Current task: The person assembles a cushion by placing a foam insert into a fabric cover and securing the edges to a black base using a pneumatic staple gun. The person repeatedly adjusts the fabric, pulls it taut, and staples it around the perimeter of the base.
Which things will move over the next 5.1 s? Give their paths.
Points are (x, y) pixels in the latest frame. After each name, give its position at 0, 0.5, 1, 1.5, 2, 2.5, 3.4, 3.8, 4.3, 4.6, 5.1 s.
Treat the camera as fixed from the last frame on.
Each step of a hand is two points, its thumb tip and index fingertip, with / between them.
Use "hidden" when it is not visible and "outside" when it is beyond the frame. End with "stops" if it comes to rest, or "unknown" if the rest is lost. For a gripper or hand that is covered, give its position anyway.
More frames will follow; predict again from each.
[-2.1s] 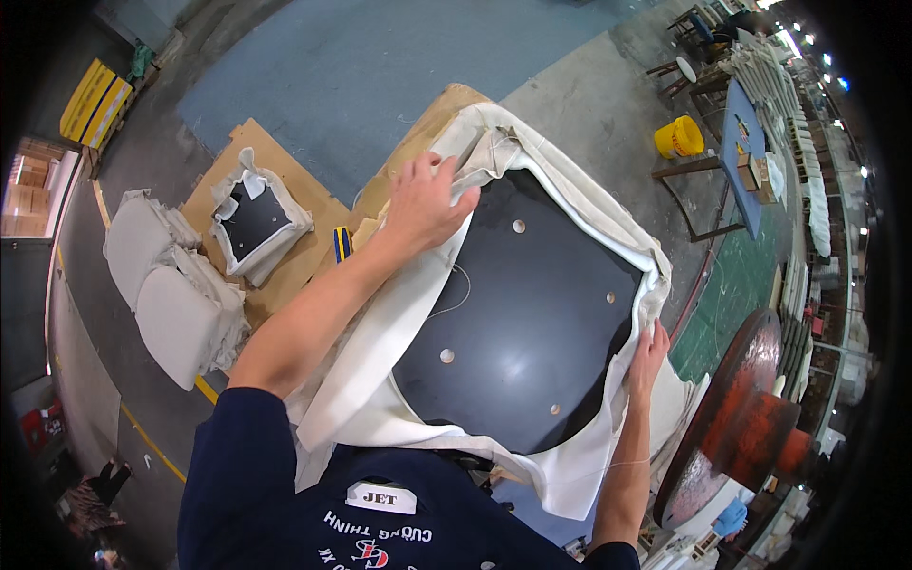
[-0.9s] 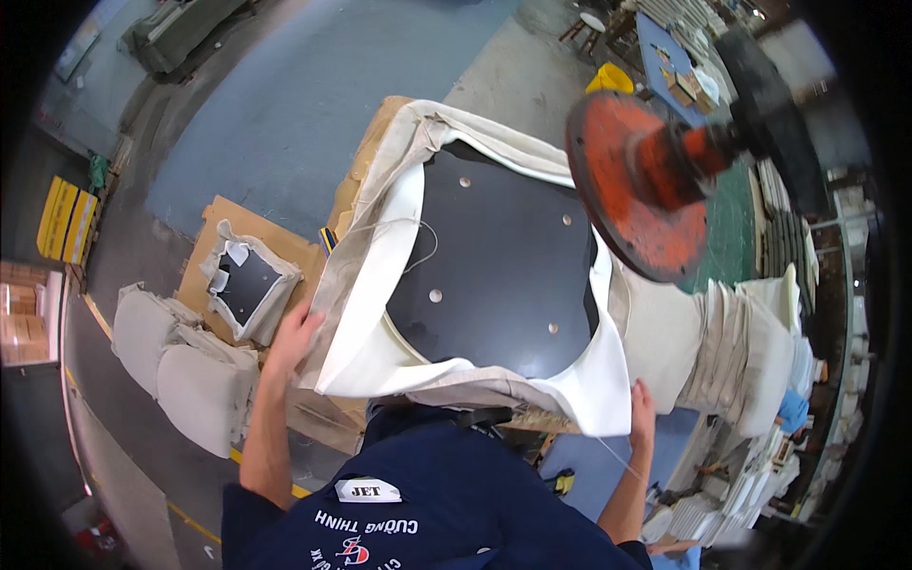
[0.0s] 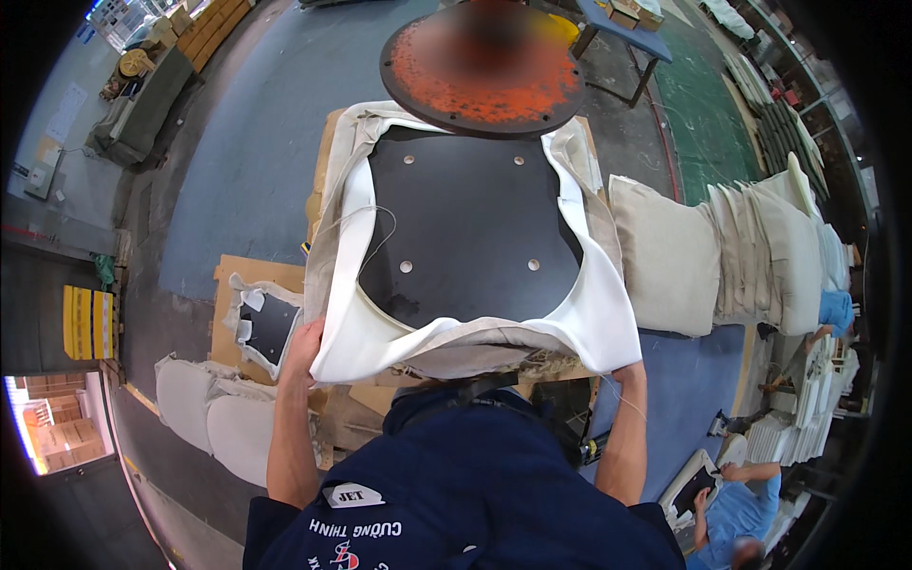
beige seat cushion with black base: (467, 235) (470, 232) (470, 232) (471, 238) (471, 233) (471, 230) (466, 223) (465, 226) (460, 213) (452, 215) (442, 201)
left hand: (327, 318)/(343, 321) (333, 324)/(346, 322) (336, 341)/(339, 332) (338, 394)/(364, 396) (318, 350)/(330, 334) (322, 286)/(337, 276) (347, 265)/(333, 259) (345, 265)/(341, 261) (357, 267)/(358, 264) (359, 268)/(362, 266) (369, 272)/(372, 272)
right hand: (615, 323)/(607, 315) (606, 330)/(607, 316) (614, 335)/(609, 329) (598, 360)/(580, 359) (621, 346)/(614, 339) (609, 279)/(603, 273) (563, 271)/(572, 262) (567, 281)/(576, 269) (576, 296)/(585, 279) (576, 305)/(585, 286) (579, 311)/(584, 293)

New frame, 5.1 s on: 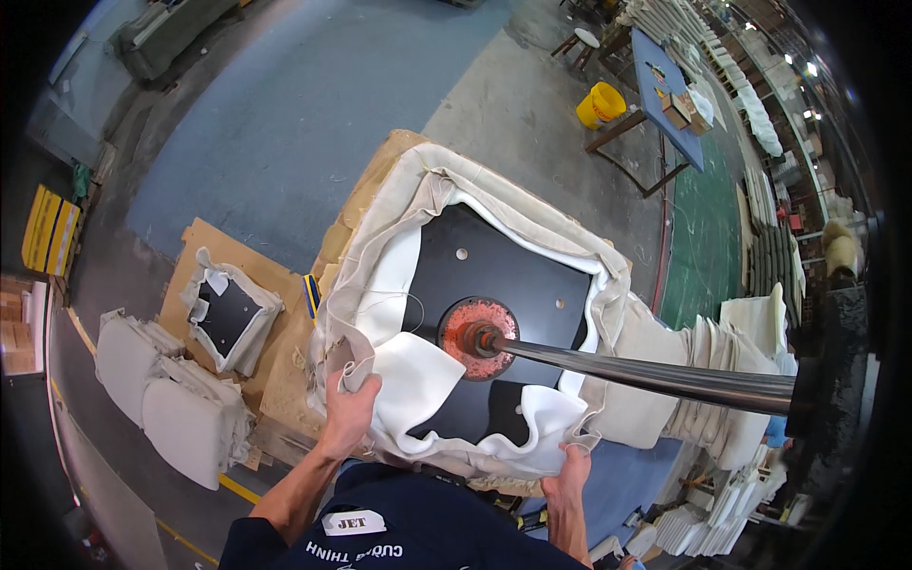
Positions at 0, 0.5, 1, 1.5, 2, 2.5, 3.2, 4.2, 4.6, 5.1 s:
beige seat cushion with black base: (473, 316) (473, 323) (464, 332) (458, 327) (469, 327) (492, 368) (486, 380) (472, 351) (467, 353) (460, 352)
long screwdriver with yellow and blue handle: (312, 298) (312, 298) (312, 298) (314, 300) (260, 280) (340, 441) (538, 521) (486, 506) (497, 499) (504, 496)
left hand: (375, 374)/(379, 374) (380, 382)/(380, 379) (257, 356)/(258, 362) (325, 295)/(307, 286) (233, 215)/(233, 209) (199, 371)/(226, 368) (426, 466)/(436, 454) (445, 419)/(452, 413) (442, 419)/(448, 412) (437, 430)/(442, 424)
right hand: (561, 447)/(568, 426) (572, 440)/(574, 422) (548, 469)/(569, 451) (444, 419)/(447, 409) (439, 417)/(444, 406) (436, 459)/(436, 446) (547, 515)/(531, 497) (489, 547)/(504, 528) (503, 536)/(512, 517) (517, 537)/(523, 516)

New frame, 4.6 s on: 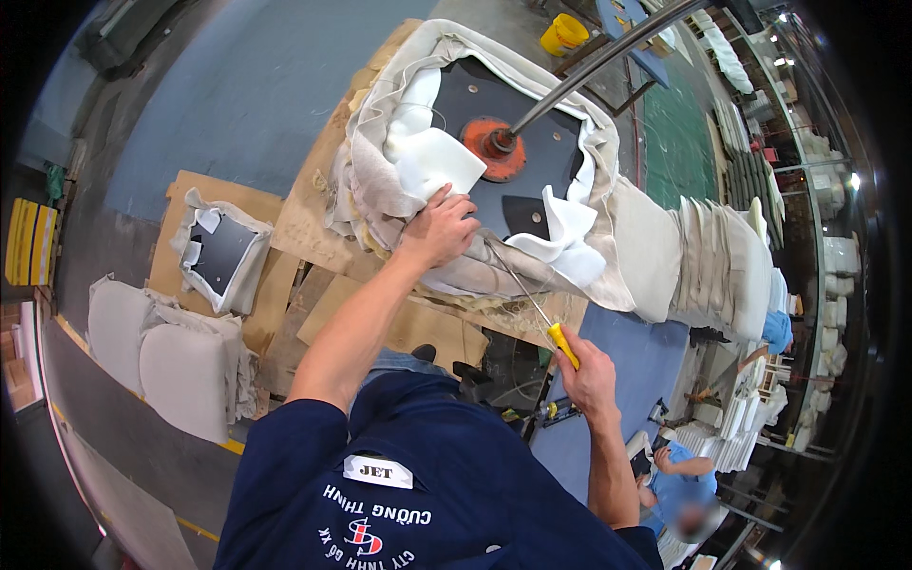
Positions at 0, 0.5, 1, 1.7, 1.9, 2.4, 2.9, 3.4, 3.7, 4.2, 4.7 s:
beige seat cushion with black base: (484, 160) (479, 155) (479, 161) (501, 165) (501, 169) (500, 166) (500, 165) (506, 171) (509, 169) (504, 167) (495, 160)
long screwdriver with yellow and blue handle: (542, 313) (550, 299) (532, 318) (496, 323) (493, 326) (496, 323) (494, 320) (494, 321) (502, 329) (559, 363) (440, 219)
left hand: (468, 235)/(473, 228) (465, 246)/(469, 238) (466, 253)/(476, 237) (461, 245)/(473, 231) (464, 245)/(473, 232) (466, 239)/(466, 233) (465, 239)/(466, 232) (460, 239)/(462, 230) (459, 238)/(464, 225) (441, 312)/(456, 307) (445, 247)/(451, 228)
right hand: (560, 354)/(563, 328) (578, 338)/(576, 311) (558, 363)/(561, 334) (514, 362)/(507, 345) (507, 368)/(502, 349) (504, 368)/(511, 348) (510, 359)/(504, 348) (515, 349)/(494, 346) (528, 351)/(502, 347) (548, 366)/(545, 366) (489, 259)/(486, 231)

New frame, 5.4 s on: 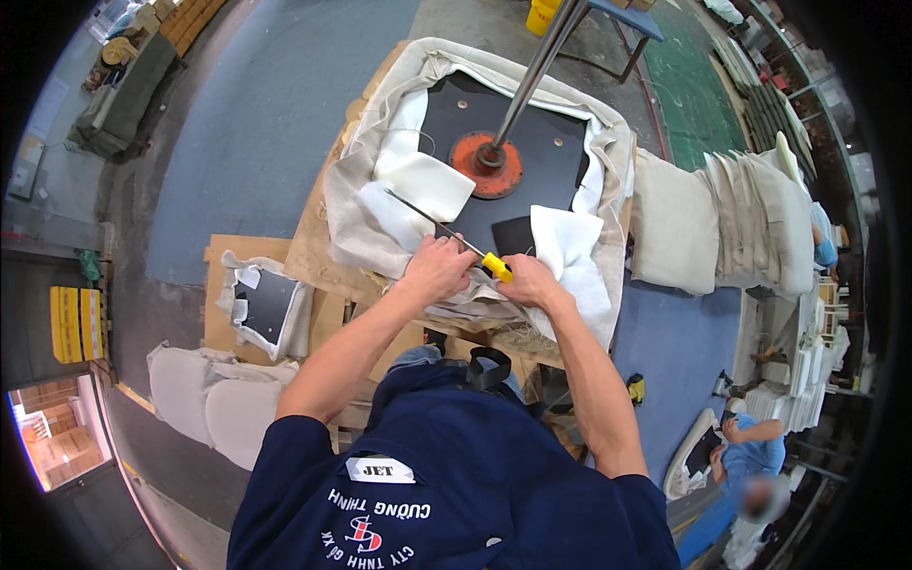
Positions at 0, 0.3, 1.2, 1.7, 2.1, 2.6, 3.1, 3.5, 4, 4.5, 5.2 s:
beige seat cushion with black base: (487, 178) (487, 177) (487, 177) (490, 175) (486, 177) (484, 175) (481, 174) (489, 174) (501, 199) (511, 191) (496, 208)
long screwdriver with yellow and blue handle: (456, 237) (463, 245) (471, 232) (468, 229) (470, 222) (482, 218) (452, 250) (578, 272) (634, 311) (621, 325) (566, 333)
left hand: (460, 275)/(465, 260) (470, 276)/(470, 265) (469, 275)/(469, 266) (472, 270)/(467, 265) (475, 272)/(471, 266) (479, 277)/(475, 273) (446, 284)/(446, 273) (468, 287)/(471, 270) (408, 209)/(399, 212) (529, 276)/(504, 248) (497, 303)/(492, 282)
right hand: (496, 284)/(500, 274) (503, 286)/(507, 275) (495, 280)/(497, 262) (485, 274)/(489, 264) (483, 266)/(490, 259) (487, 270)/(493, 262) (482, 299)/(487, 283) (560, 285)/(560, 270) (608, 340)/(609, 332) (594, 362)/(597, 351) (573, 378)/(575, 361)

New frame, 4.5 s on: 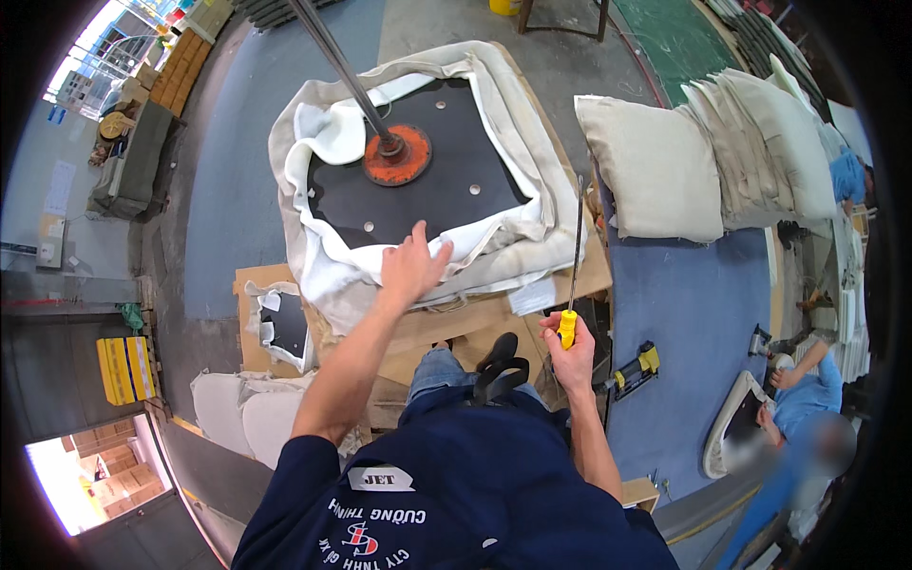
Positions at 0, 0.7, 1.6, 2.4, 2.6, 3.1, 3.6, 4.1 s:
beige seat cushion with black base: (420, 174) (406, 194) (404, 180) (413, 175) (407, 174) (401, 174) (412, 186) (415, 190)
long screwdriver with yellow and blue handle: (573, 285) (509, 303) (534, 326) (548, 300) (548, 297) (560, 281) (558, 269) (555, 261)
left hand: (453, 251)/(429, 229) (429, 282)/(419, 263) (476, 240)/(468, 239) (495, 231)/(490, 225) (490, 228)/(487, 223) (293, 233)/(285, 221) (310, 250)/(291, 245) (307, 253)/(290, 247)
right hand: (546, 331)/(548, 318) (521, 350)/(525, 332) (561, 374)/(563, 343) (578, 349)/(580, 322) (581, 342)/(582, 314) (595, 321)/(591, 287) (602, 302)/(593, 269) (598, 292)/(588, 259)

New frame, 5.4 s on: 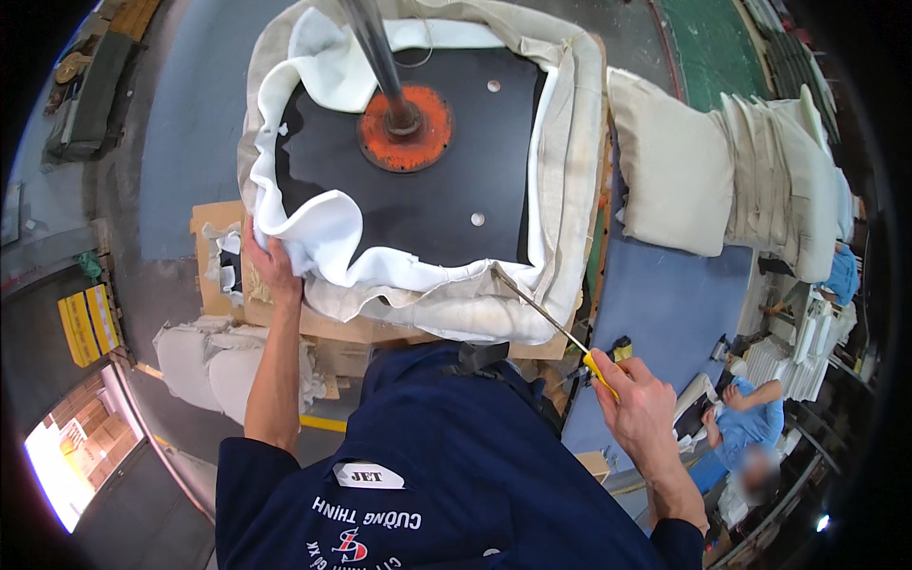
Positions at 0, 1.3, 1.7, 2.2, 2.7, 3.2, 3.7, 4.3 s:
long screwdriver with yellow and blue handle: (567, 335) (535, 338) (524, 341) (532, 343) (533, 339) (525, 340) (564, 355) (529, 345)
left hand: (273, 234)/(253, 218) (285, 224)/(257, 203) (480, 264)/(485, 239) (476, 261)/(486, 241) (478, 259)/(489, 241) (474, 260)/(485, 241) (465, 270)/(474, 255) (442, 303)/(443, 293)
right hand: (598, 384)/(597, 355) (550, 383)/(556, 359) (542, 379)/(536, 359) (543, 389)/(554, 371) (552, 382)/(551, 370) (546, 380)/(534, 374) (571, 377)/(548, 374) (558, 381)/(534, 388)

